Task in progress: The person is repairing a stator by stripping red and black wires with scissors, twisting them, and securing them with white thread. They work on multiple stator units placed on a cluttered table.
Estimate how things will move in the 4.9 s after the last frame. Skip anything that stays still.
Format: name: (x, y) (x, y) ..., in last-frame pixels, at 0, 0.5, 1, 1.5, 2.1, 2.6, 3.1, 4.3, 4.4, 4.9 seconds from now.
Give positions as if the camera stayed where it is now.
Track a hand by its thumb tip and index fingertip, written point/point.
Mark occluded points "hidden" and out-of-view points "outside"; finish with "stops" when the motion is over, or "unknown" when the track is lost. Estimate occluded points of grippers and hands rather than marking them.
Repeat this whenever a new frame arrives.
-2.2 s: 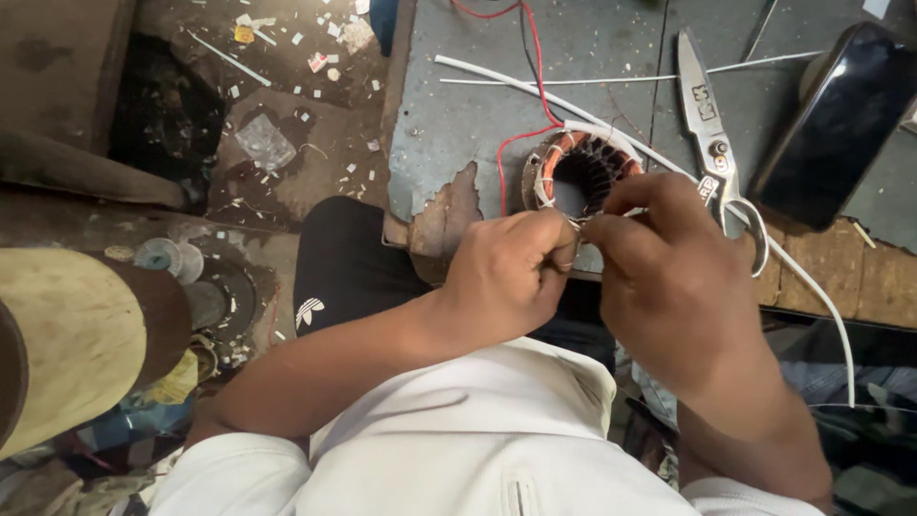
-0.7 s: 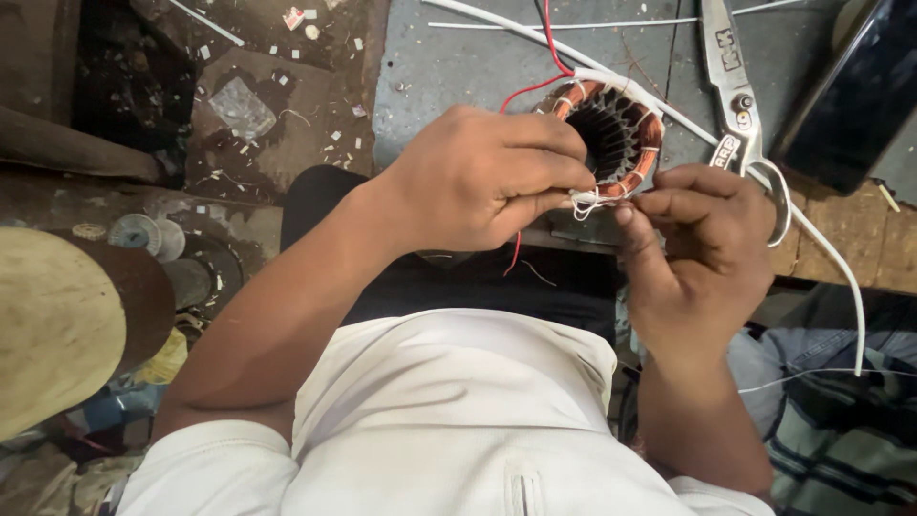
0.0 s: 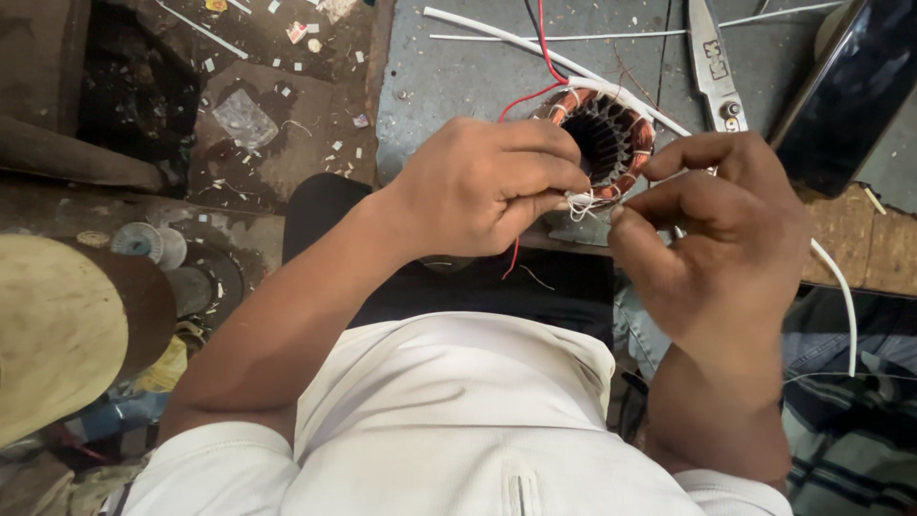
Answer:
right hand: (631, 219)/(640, 203) (628, 202)/(643, 198) (613, 207)/(623, 203) (578, 237)/(629, 222) (587, 227)/(625, 215) (592, 226)/(640, 209) (588, 227)/(623, 211) (590, 222)/(615, 205) (591, 222)/(616, 205) (592, 224)/(608, 208)

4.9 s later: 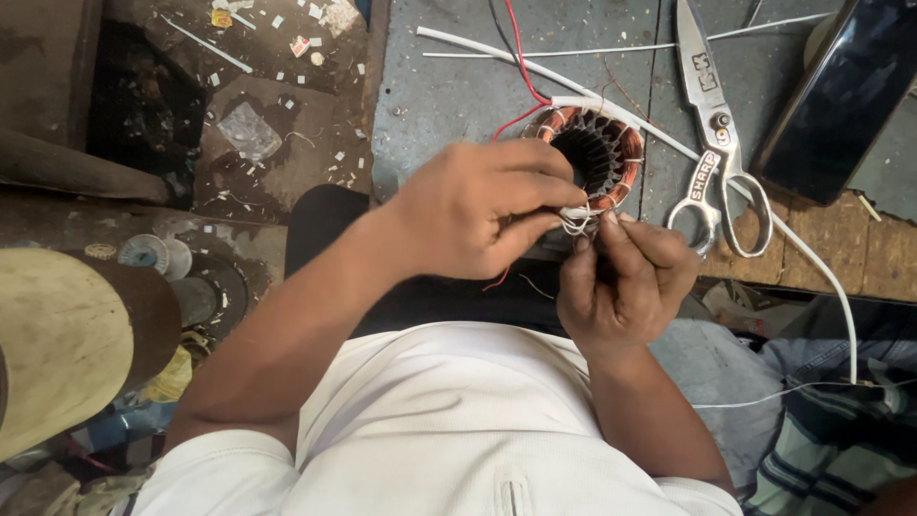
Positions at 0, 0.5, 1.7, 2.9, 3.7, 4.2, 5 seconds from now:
right hand: (591, 233)/(607, 218) (596, 232)/(612, 216) (612, 234)/(622, 222) (601, 236)/(606, 231) (594, 265)/(603, 271) (550, 261)/(568, 269) (679, 255)/(663, 257)

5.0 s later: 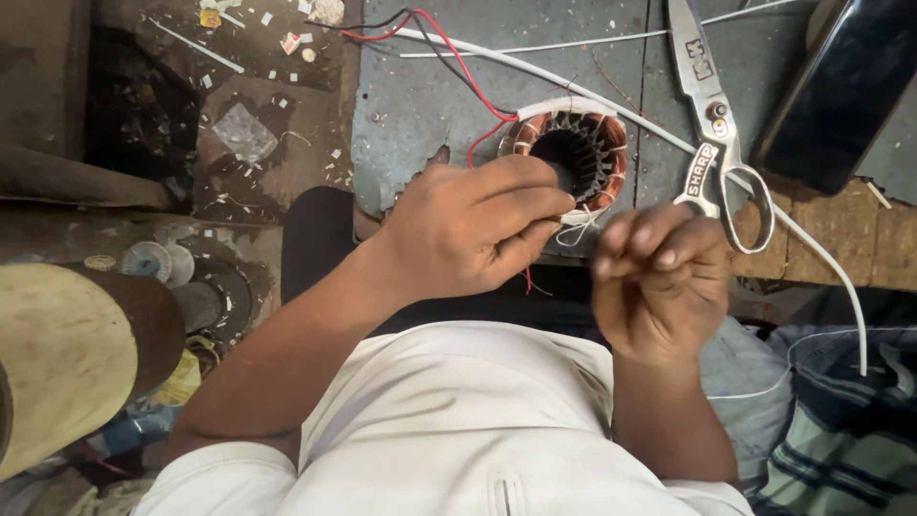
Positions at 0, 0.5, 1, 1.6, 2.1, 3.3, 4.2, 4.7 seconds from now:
copper-wound stator with red and black leads: (569, 158) (564, 158) (569, 160) (572, 162) (570, 159) (546, 169) stops
left hand: (551, 222)/(558, 206) (548, 219)/(559, 206) (555, 222)/(563, 205) (551, 224)/(561, 207) (551, 226)/(561, 206) (564, 251)/(534, 238) (566, 255)/(574, 231) (543, 250)/(546, 238)
right hand: (675, 264)/(659, 265) (647, 287)/(639, 276) (630, 282)/(625, 276) (621, 289)/(616, 292) (616, 280)/(614, 282) (581, 295)/(612, 247) (577, 252)/(595, 242) (574, 249)/(591, 241)

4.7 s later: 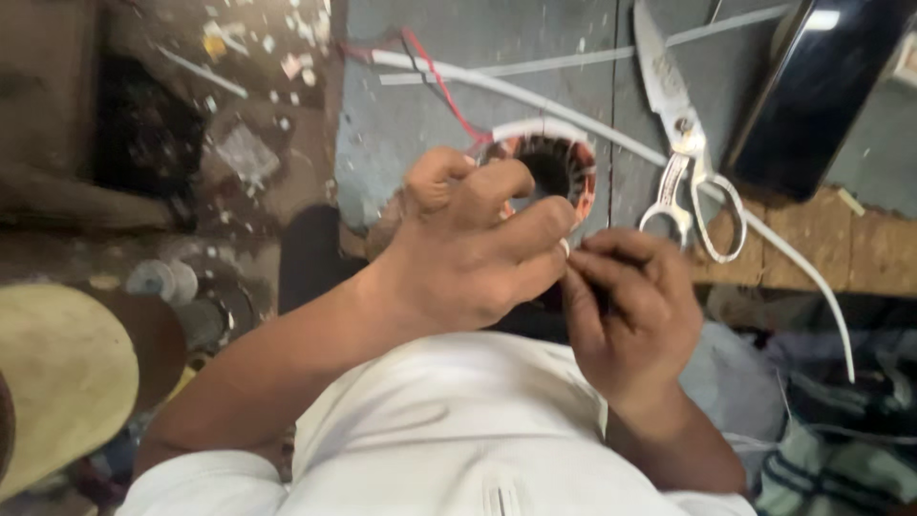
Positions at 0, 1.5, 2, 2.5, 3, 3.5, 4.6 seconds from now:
white binding thread: (566, 247) (558, 298) (557, 294) (567, 293) (569, 295) (567, 300) (571, 280)
left hand: (532, 266)/(534, 253) (550, 311)/(540, 300) (536, 332)/(531, 321) (559, 327)/(563, 310) (565, 327)/(550, 322) (545, 315)/(534, 307) (561, 346)/(543, 360)
right hand: (565, 264)/(580, 257) (562, 305)/(572, 293) (579, 304)/(596, 297) (568, 304)/(580, 297) (574, 304)/(576, 298) (581, 304)/(589, 293) (587, 273)/(604, 264)

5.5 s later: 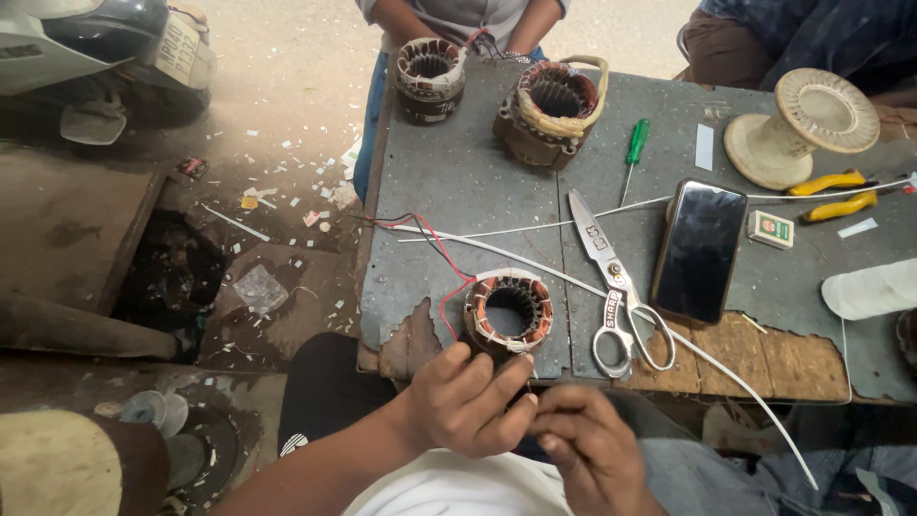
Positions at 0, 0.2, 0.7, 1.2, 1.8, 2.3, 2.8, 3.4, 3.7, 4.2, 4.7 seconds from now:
copper-wound stator with red and black leads: (509, 311) (509, 311) (487, 301) (490, 292) stops
large steel scissors: (615, 275) (615, 275) (618, 273) (634, 264) (548, 432) (489, 374) (487, 377) (614, 288) stops
white binding thread: (527, 365) (519, 352) (467, 340) (465, 327) (465, 333) (457, 327) (453, 337) hidden hidden hidden hidden
left hand: (530, 402)/(518, 398) (528, 397)/(522, 388) (465, 348)/(450, 335) (465, 337)/(451, 327) (456, 346)/(406, 337) (458, 344)/(406, 350) (452, 350)/(401, 359) (484, 447)/(477, 414) (494, 444)/(494, 382) (522, 408)/(507, 398) (537, 414)/(535, 400)
right hand: (544, 437)/(539, 423) (550, 433)/(541, 413) (624, 344)/(651, 350) (667, 313)/(667, 312) (579, 494)/(578, 472) (517, 420)/(494, 395) (497, 411)/(517, 419) (613, 353)/(635, 320) (518, 454)/(507, 430) (563, 396)/(556, 394) (548, 413)/(534, 414)

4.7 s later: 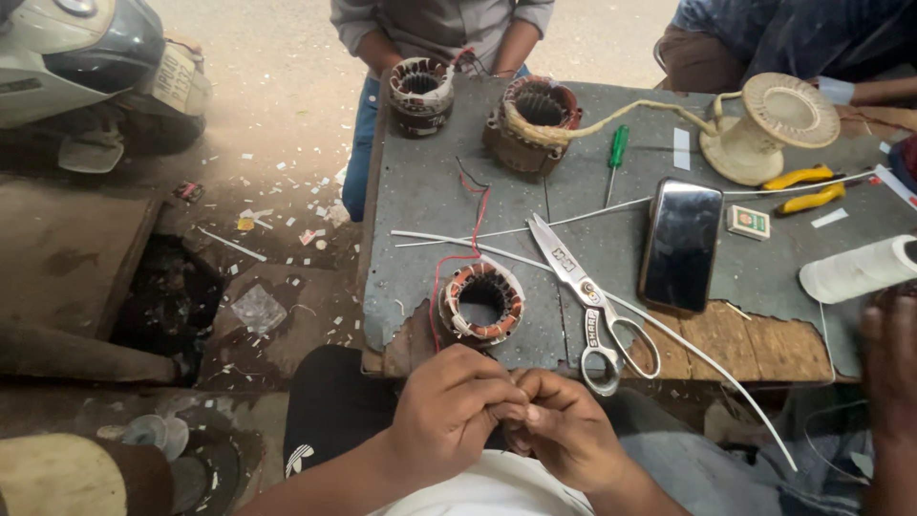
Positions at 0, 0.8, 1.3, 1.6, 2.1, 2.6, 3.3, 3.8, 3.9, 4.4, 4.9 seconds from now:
copper-wound stator with red and black leads: (481, 302) (481, 302) (481, 302) (481, 302) (481, 302) (481, 302) (527, 354) (503, 411) (501, 410) (499, 317) (502, 305)
left hand: (521, 406)/(519, 392) (459, 375)/(445, 366) (434, 305)/(419, 299) (438, 302)/(425, 297) (444, 304)/(432, 300) (454, 310)/(440, 299) (480, 386)/(495, 371) (463, 390)/(505, 426) (468, 393)/(502, 426) (462, 327)/(484, 322) (528, 355)/(525, 322)
right hand: (534, 410)/(521, 412) (786, 353)/(778, 332) outside outside/(913, 315) (891, 331)/outside unknown

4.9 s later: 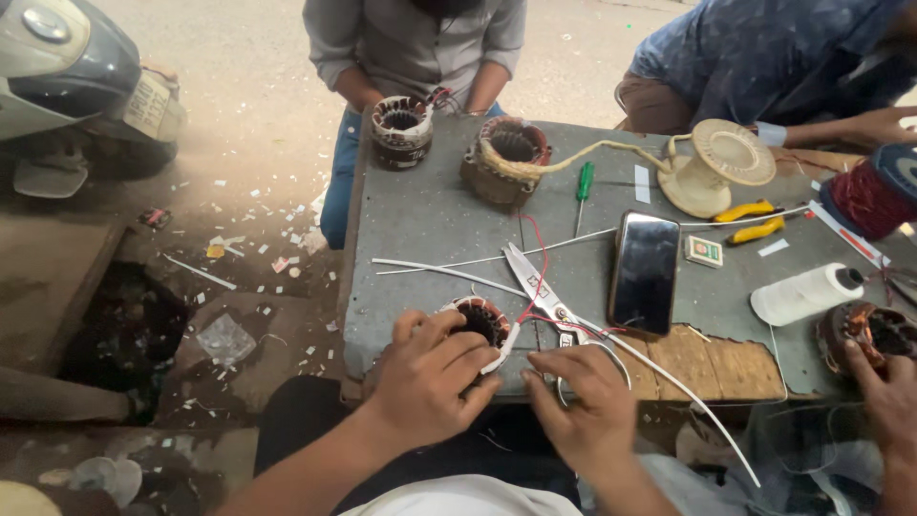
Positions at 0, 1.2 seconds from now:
right hand: (537, 379)/(549, 361) (544, 359)/(538, 362)

